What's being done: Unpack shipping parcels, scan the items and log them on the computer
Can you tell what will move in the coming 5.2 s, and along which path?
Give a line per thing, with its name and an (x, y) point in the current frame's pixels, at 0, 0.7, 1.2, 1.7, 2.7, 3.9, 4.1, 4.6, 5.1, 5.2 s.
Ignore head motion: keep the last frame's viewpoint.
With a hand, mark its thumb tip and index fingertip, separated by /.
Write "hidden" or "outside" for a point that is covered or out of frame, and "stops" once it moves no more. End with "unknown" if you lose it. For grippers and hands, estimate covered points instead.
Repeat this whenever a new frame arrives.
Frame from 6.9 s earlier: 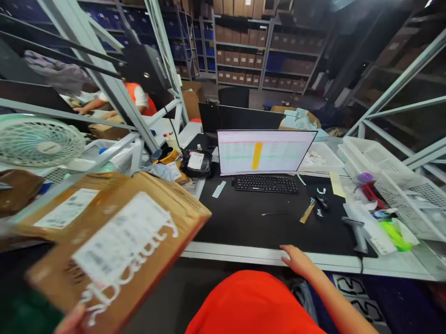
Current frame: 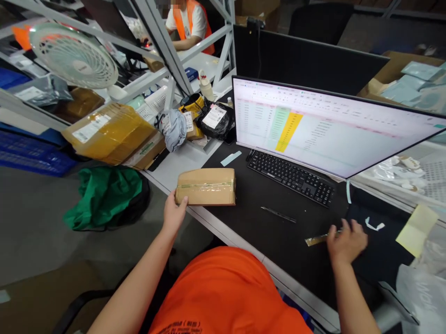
brown cardboard shipping box: (206, 187) (209, 190) (206, 194) (205, 190) (205, 204) (202, 222) (202, 207) (203, 186) (214, 179) (213, 180)
thin black utility knife: (278, 214) (258, 190) (184, 186) (245, 182) (224, 162) (260, 177) (268, 187) (218, 221) (238, 202) (250, 201)
pale blue product box: hidden hidden hidden hidden (204, 197) (197, 224) (201, 205) (195, 180) (209, 175) (206, 177)
left hand: (189, 197)/(179, 188) (207, 205)/(210, 196) (208, 206)/(209, 198) (210, 208)/(202, 189) (202, 231)/(207, 217) (202, 206)/(216, 192) (199, 190)/(204, 180) (190, 186)/(188, 189) (193, 180)/(195, 184) (191, 181)/(193, 186)
right hand: (329, 227)/(338, 219) (260, 201)/(257, 190) (192, 185)/(189, 177) (257, 182)/(251, 180) (216, 173)/(224, 164) (266, 181)/(264, 176) (266, 187)/(264, 182) (231, 227)/(228, 218) (246, 211)/(245, 202) (256, 213)/(257, 203)

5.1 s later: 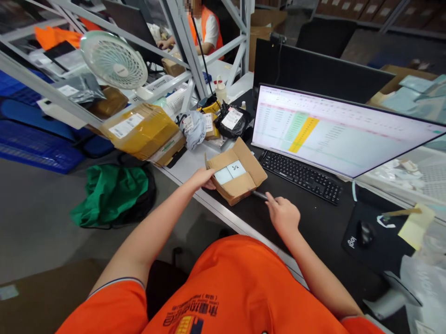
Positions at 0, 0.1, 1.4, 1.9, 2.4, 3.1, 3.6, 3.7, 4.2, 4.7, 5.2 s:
brown cardboard shipping box: (236, 174) (235, 174) (216, 182) (232, 180) (237, 186) (234, 182) (235, 178) (233, 177) (231, 178) (235, 175) (235, 175)
thin black utility knife: (260, 195) (270, 194) (315, 215) stops
pale blue product box: (236, 169) (235, 171) (243, 174) (243, 174) (243, 174) (243, 174) (243, 174) (243, 174) (243, 174) (231, 162) (301, 182)
left hand: (217, 175)/(217, 179) (216, 175)/(216, 180) (201, 201)/(200, 197) (216, 195)/(216, 190) (220, 197)/(220, 193) (217, 182)/(209, 179) (222, 155)/(218, 161) (215, 148)/(213, 159) (225, 165)/(226, 159) (231, 175)/(225, 162) (228, 191)/(240, 178)
right hand: (268, 202)/(266, 194) (277, 204)/(276, 196) (229, 196)/(238, 202) (250, 209)/(256, 177) (258, 214)/(265, 176) (255, 201)/(261, 180) (259, 187)/(252, 174) (255, 187)/(249, 174) (251, 180)/(248, 166) (241, 185)/(248, 172) (336, 191)/(331, 187)

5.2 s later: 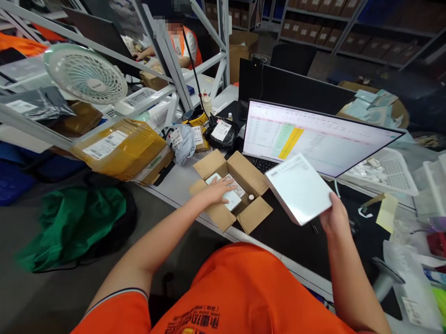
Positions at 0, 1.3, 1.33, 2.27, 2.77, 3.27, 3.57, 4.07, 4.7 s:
grey handheld barcode scanner: (385, 276) (385, 276) (385, 276) hidden hidden (377, 264) (318, 234) (306, 222) (311, 243)
pale blue product box: (300, 188) (295, 227) stops
pale blue product box: (225, 191) (178, 207) (179, 207) (226, 255) (244, 250) (281, 272) (289, 276) (264, 248) (262, 241)
left hand: (226, 203)/(237, 189) (160, 217)/(164, 214) (161, 221)/(165, 214) (210, 250)/(204, 239) (227, 244)/(219, 234) (267, 266)/(255, 239) (283, 264)/(270, 245) (259, 238)/(252, 235) (243, 181)/(243, 184)
right hand: (330, 193)/(323, 189) (245, 193)/(244, 192) (249, 192)/(247, 191) (296, 204)/(302, 195) unknown

